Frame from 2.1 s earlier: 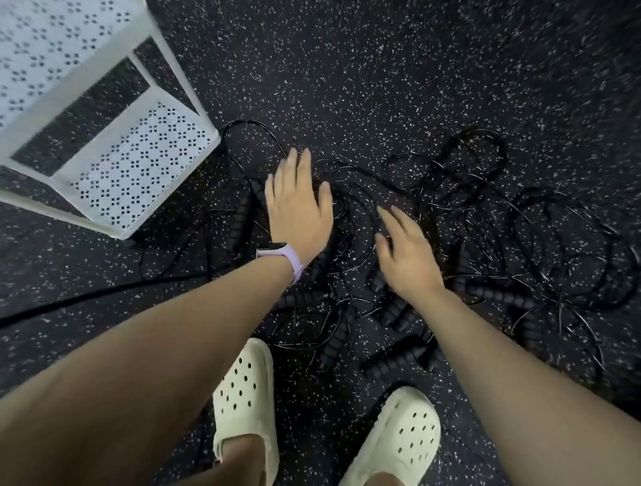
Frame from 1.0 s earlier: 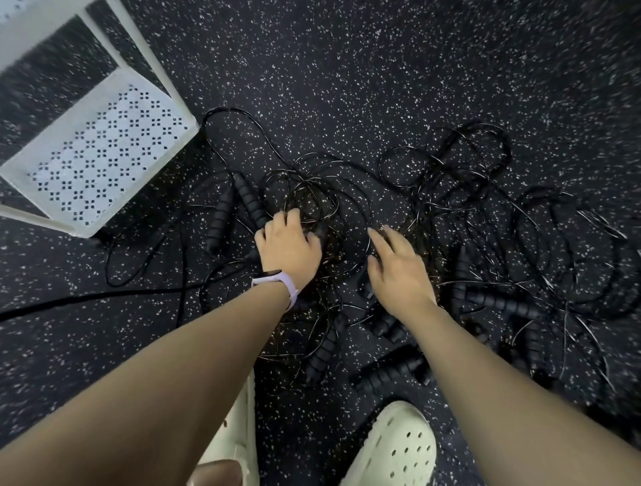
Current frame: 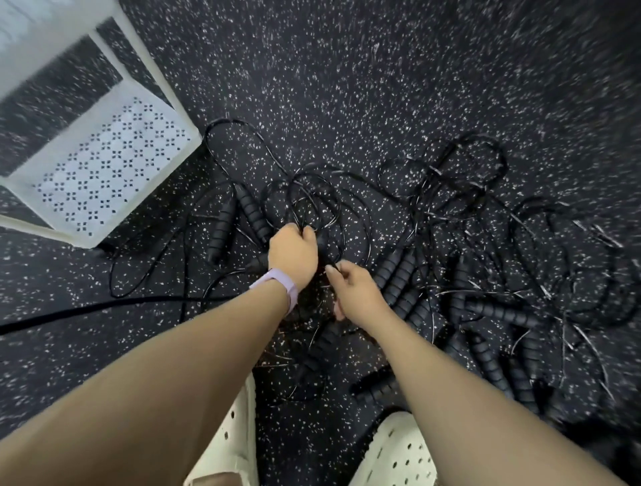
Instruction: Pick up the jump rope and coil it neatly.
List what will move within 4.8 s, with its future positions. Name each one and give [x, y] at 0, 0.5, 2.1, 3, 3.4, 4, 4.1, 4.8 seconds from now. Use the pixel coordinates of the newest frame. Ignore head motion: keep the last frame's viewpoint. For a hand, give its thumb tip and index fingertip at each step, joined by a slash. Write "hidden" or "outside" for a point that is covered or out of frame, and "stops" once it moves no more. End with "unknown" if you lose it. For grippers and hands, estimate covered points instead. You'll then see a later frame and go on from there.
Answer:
black jump rope with foam handles: [319, 251] [310, 62] hidden hidden hidden hidden hidden hidden
left hand: [304, 226]/[304, 247] [258, 28]/[277, 47] unknown
right hand: [326, 268]/[335, 287] [398, 199]/[406, 285] unknown

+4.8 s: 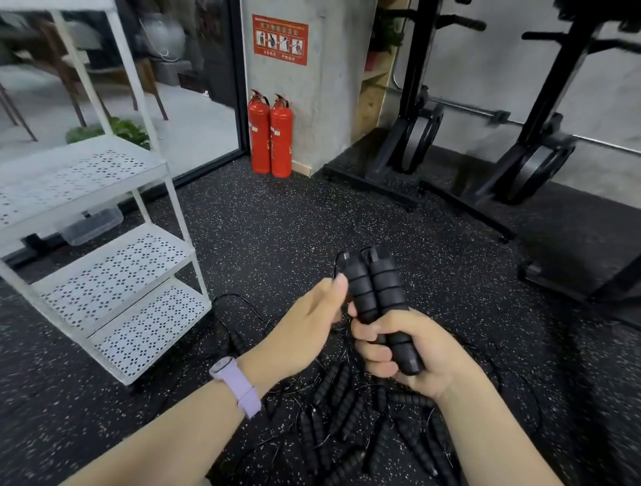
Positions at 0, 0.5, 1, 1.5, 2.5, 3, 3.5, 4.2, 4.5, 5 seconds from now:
black jump rope with foam handles: [377, 299] [312, 296] [328, 292] [311, 295] [321, 287] [308, 297] [316, 287] [309, 283] [312, 288] [302, 291]
left hand: [341, 272]/[352, 310] [333, 297]/[330, 330] [334, 283]/[333, 309] [327, 291]/[318, 327] [335, 299]/[311, 327] [322, 295]/[317, 313] [328, 292]/[306, 328] [321, 286]/[328, 298] [319, 288]/[303, 324] [319, 288]/[300, 326]
right hand: [368, 334]/[351, 314] [315, 336]/[333, 305] [331, 325]/[314, 336] [302, 339]/[335, 323] [325, 327]/[340, 337] [308, 317]/[293, 332] [320, 327]/[331, 331] [330, 286]/[281, 336] [331, 290]/[306, 322] [302, 317]/[331, 294]

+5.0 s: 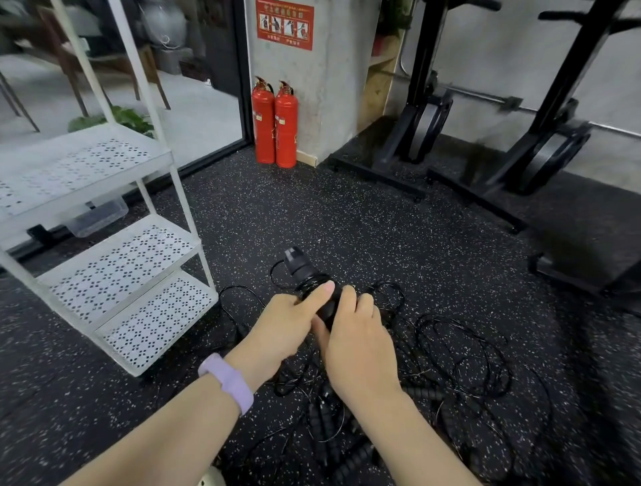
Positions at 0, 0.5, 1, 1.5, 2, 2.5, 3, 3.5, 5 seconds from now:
black jump rope with foam handles: [314, 285] [344, 274] [352, 263] [388, 254] [333, 319] [316, 359] [349, 288] [403, 271] [386, 274]
left hand: [332, 282]/[313, 321] [347, 287]/[343, 314] [332, 299]/[342, 295] [318, 300]/[307, 309] [319, 293]/[321, 292] [330, 299]/[327, 299] [329, 314]/[317, 334] [327, 307]/[310, 328] [323, 302]/[317, 329]
right hand: [315, 312]/[344, 287] [363, 274]/[322, 312] [379, 270]/[339, 287] [399, 262]/[400, 286] [340, 318]/[366, 321] [342, 341]/[343, 347] [381, 283]/[348, 303] [427, 261]/[421, 288] [415, 267]/[403, 285]

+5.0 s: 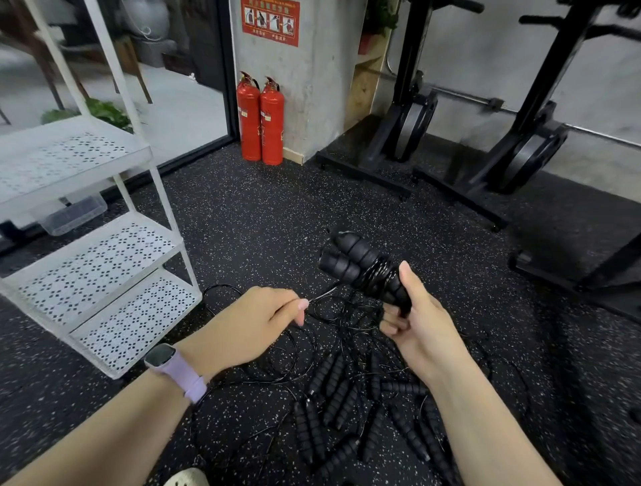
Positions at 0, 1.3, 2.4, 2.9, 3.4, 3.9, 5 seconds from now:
black jump rope with foam handles: [368, 272] [350, 296] [336, 378] [351, 299] [356, 266] [354, 271] [329, 279]
left hand: [304, 300]/[299, 327] [312, 303]/[308, 323] [327, 339]/[316, 344] [297, 296]/[328, 297] [304, 287]/[313, 295] [310, 284]/[326, 282] [307, 274]/[300, 246]
right hand: [396, 265]/[385, 283] [371, 283]/[338, 303] [346, 352]/[371, 356] [369, 285]/[370, 313] [384, 264]/[362, 281] [383, 264]/[377, 291] [350, 272]/[367, 307]

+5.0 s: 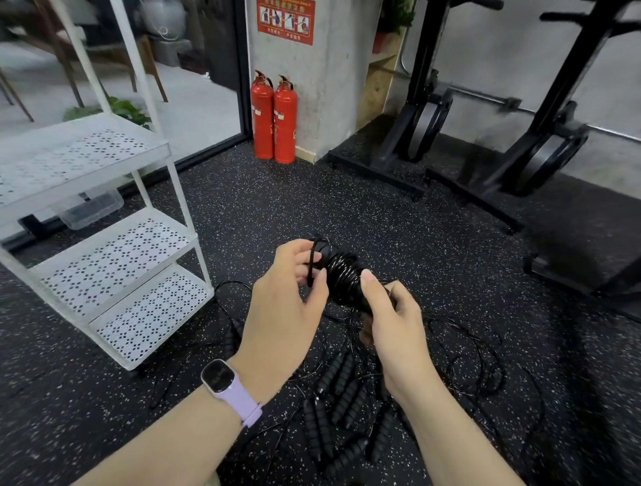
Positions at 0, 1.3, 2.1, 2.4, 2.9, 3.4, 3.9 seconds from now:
black jump rope with foam handles: [346, 278] [351, 271] [361, 280] [359, 276] [356, 275] [358, 293] [361, 291]
left hand: [323, 271]/[317, 243] [323, 261]/[337, 270] [339, 272]/[350, 272] [339, 266]/[345, 257] [326, 266]/[326, 282] [340, 288]/[340, 297] [342, 294]/[347, 281]
right hand: [366, 270]/[383, 306] [385, 268]/[380, 298] [395, 267]/[392, 305] [389, 272]/[379, 288] [386, 266]/[380, 288] [384, 274]/[385, 300] [382, 277]/[383, 301]

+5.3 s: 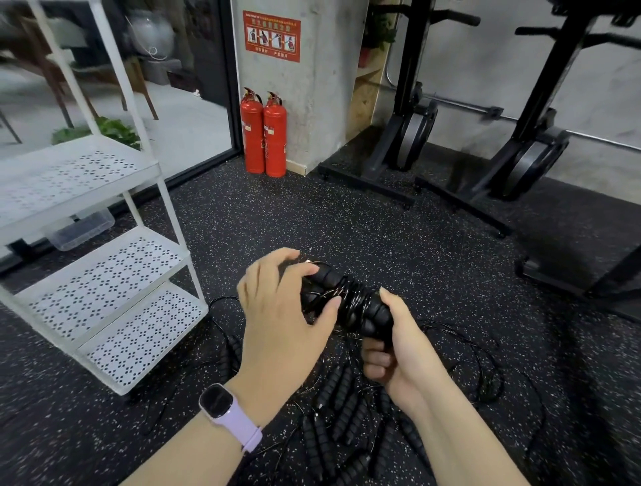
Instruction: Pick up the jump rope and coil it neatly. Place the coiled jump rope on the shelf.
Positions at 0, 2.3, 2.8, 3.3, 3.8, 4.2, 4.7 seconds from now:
black jump rope with foam handles: [348, 304] hidden outside hidden hidden hidden hidden

